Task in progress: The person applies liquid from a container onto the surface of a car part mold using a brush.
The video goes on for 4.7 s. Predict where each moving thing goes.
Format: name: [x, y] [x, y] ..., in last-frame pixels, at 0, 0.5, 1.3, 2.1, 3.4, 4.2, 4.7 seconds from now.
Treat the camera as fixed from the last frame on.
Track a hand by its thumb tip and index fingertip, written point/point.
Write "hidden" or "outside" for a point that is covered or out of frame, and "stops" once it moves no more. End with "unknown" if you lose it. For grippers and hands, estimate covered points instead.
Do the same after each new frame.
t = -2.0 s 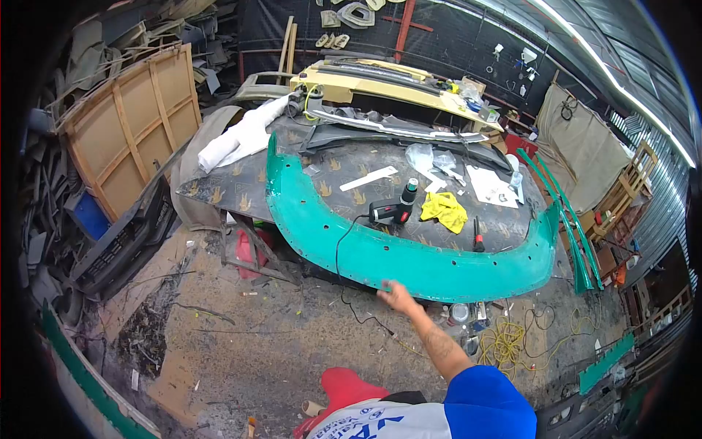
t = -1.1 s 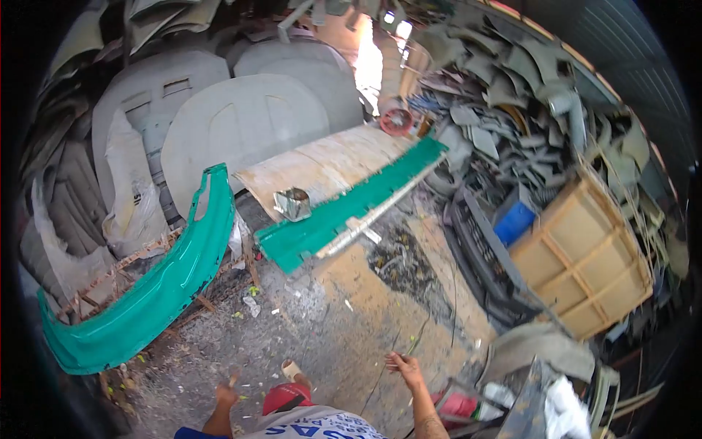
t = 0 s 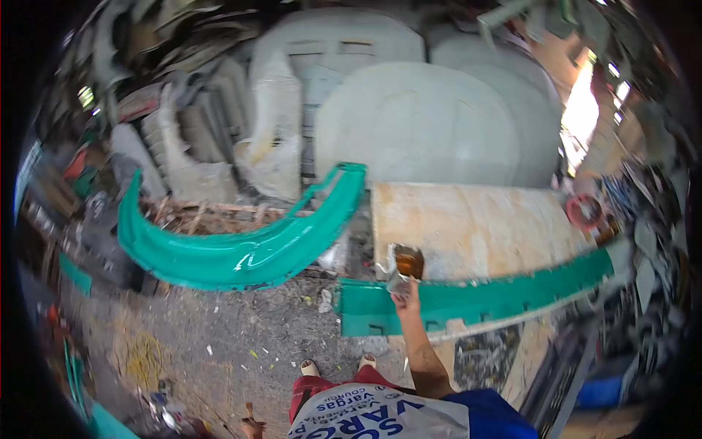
small wooden-handled paintbrush: [250, 414] [245, 427] [153, 402] [152, 412] [57, 284] [81, 290] [86, 291]
cut-open metal can: [405, 269] [376, 256] [171, 289] [91, 289] [77, 270] [87, 263] [93, 261]
left hand: [253, 410]/[251, 411] [249, 431]/[251, 432] [149, 405]/[152, 407] [147, 396]/[151, 397] [56, 285]/[57, 285] [81, 287]/[83, 292] [85, 287]/[87, 293]
right hand: [413, 278]/[405, 281] [389, 268]/[385, 267] [176, 287]/[180, 293] [90, 281]/[94, 283] [75, 271]/[79, 271] [82, 268]/[86, 271] [90, 266]/[89, 269]

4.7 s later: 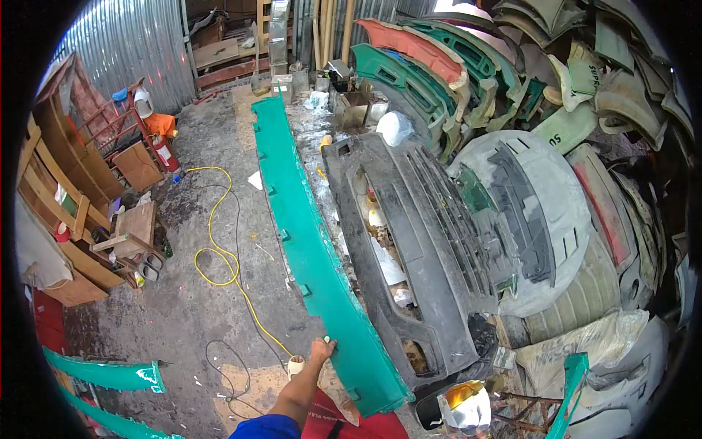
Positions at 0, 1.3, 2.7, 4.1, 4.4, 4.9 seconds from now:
small wooden-handled paintbrush: [327, 341] [243, 300] [213, 132] [271, 91] [272, 86] [275, 105]
cut-open metal can: [465, 407] [405, 395] [229, 141] [271, 105] [270, 107] [278, 118]
left hand: [337, 341]/[322, 341] [250, 298]/[243, 306] [214, 135]/[220, 130] [268, 89]/[269, 93] [267, 85]/[270, 88] [268, 106]/[271, 108]
right hand: [471, 434]/outside [416, 422]/[415, 419] [233, 140]/[247, 152] [268, 101]/[272, 108] [269, 99]/[272, 108] [276, 110]/[282, 117]

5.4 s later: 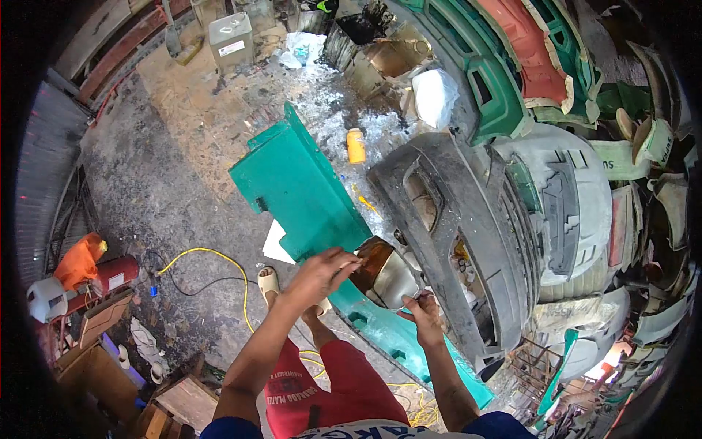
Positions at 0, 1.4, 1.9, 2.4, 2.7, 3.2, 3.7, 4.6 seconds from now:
small wooden-handled paintbrush: [351, 263] [341, 235] [315, 200] [275, 134] [259, 109] [296, 169] [337, 226] [263, 127]
cut-open metal can: [384, 273] [426, 282] [437, 278] [439, 273] [427, 269] [412, 265] [420, 276] [413, 267]
left hand: [353, 269]/[355, 261] [327, 239]/[334, 240] [305, 190]/[312, 197] [261, 121]/[270, 132] [246, 99]/[255, 109] [280, 175]/[289, 176] [323, 221]/[329, 226] [245, 131]/[257, 133]
right hand: [405, 301]/[415, 294] [452, 304]/[445, 298] [464, 303]/[457, 292] [470, 299]/[455, 305] [464, 298]/[446, 300] [439, 296]/[435, 286] [449, 305]/[444, 291] [445, 294]/[438, 282]

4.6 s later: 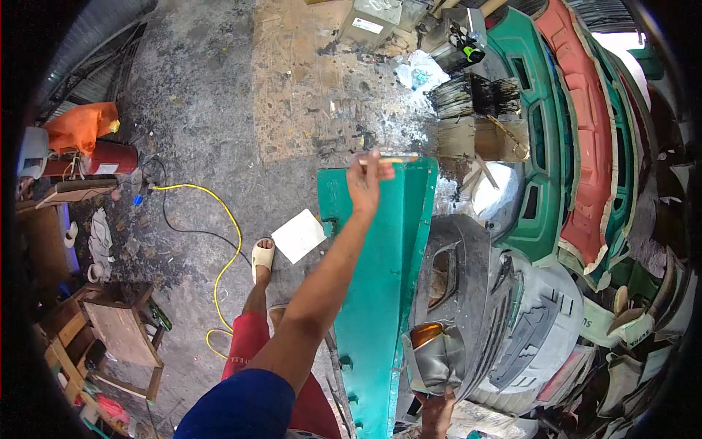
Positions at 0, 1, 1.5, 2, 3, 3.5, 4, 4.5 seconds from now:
small wooden-handled paintbrush: [392, 160] [392, 217] [391, 289] [393, 277] [401, 267] [397, 159] [397, 218] [393, 295]
cut-open metal can: [434, 357] [426, 363] [416, 368] [406, 369] [393, 307] [414, 320] [438, 345] [441, 371]
left hand: [374, 151]/[380, 158] [381, 209]/[383, 215] [387, 278]/[383, 283] [389, 275]/[385, 277] [385, 263]/[392, 259] [388, 159]/[390, 158] [386, 231]/[394, 223] [387, 297]/[393, 293]
right hand: [452, 390]/[444, 375] [441, 395]/[434, 380] [428, 396]/[426, 387] [420, 397]/[417, 387] [401, 340]/[396, 335] [421, 358]/[416, 346] [445, 386]/[439, 370] [446, 404]/[439, 391]

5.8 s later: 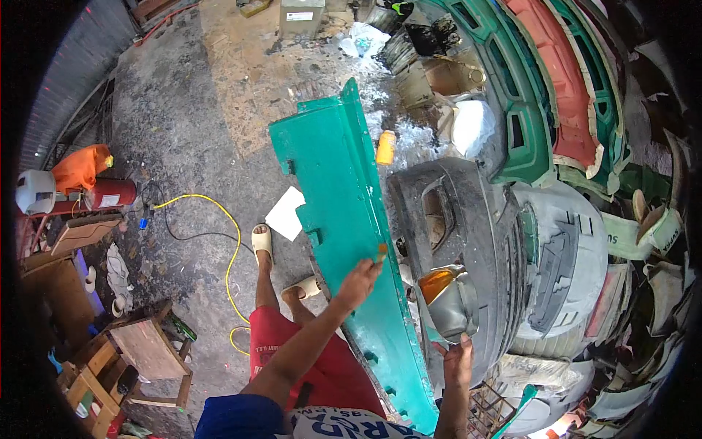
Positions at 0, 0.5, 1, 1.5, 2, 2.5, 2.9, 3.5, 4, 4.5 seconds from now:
small wooden-handled paintbrush: [378, 258] [366, 223] [378, 263] [334, 137] [330, 94] [326, 111] [307, 114] [311, 106] [321, 112] [327, 106]
cut-open metal can: [449, 303] [444, 314] [431, 321] [399, 313] [355, 265] [341, 266] [343, 265] [337, 265] [336, 262] [335, 260]
left hand: [374, 275]/[380, 265] [360, 228]/[366, 223] [377, 266]/[381, 267] [325, 131]/[328, 133] [324, 91]/[327, 88] [307, 118]/[323, 117] [292, 120]/[304, 120] [305, 111]/[309, 108] [306, 119]/[319, 117] [309, 110]/[323, 107]
right hand: [467, 338]/[458, 325] [458, 345]/[453, 337] [442, 349]/[442, 347] [412, 346]/[411, 342] [360, 305]/[366, 305] [340, 305]/[350, 302] [342, 308]/[345, 311] [335, 306]/[348, 304] [336, 304]/[342, 304] [336, 302]/[340, 302]

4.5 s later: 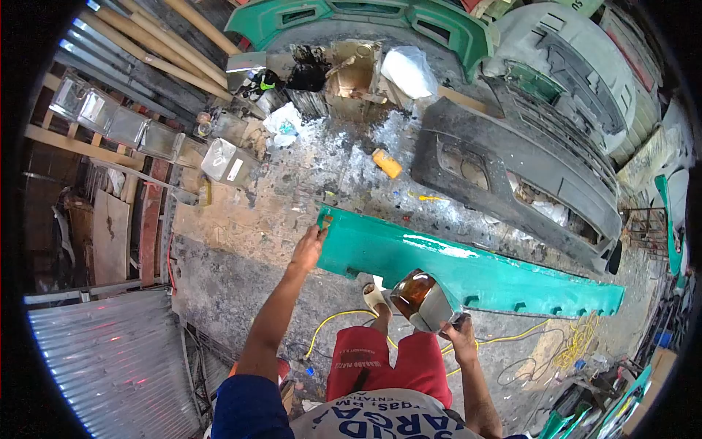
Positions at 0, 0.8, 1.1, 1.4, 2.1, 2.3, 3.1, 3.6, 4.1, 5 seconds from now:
small wooden-handled paintbrush: [325, 226] [384, 272] [391, 266] [343, 246] [364, 251] [331, 240] [363, 251] [403, 257] [339, 237] [341, 229]
cut-open metal can: [423, 301] [428, 289] [413, 276] [403, 265] [450, 284] [459, 288] [523, 298] [545, 297] [525, 296] [505, 295]
left hand: [320, 241]/[324, 229] [372, 275]/[374, 271] [387, 270]/[388, 267] [332, 246]/[334, 243] [363, 258]/[365, 249] [325, 242]/[328, 239] [357, 254]/[358, 253] [412, 267]/[412, 259] [331, 239]/[335, 235] [339, 232]/[341, 228]
right hand: [443, 324]/[450, 316] [441, 313]/[452, 308] [420, 295]/[441, 290] [413, 284]/[431, 283] [466, 309]/[476, 302] [477, 314]/[480, 307] [540, 324]/[541, 315] [561, 320]/[559, 313] [546, 319]/[544, 310] [527, 321]/[524, 313]

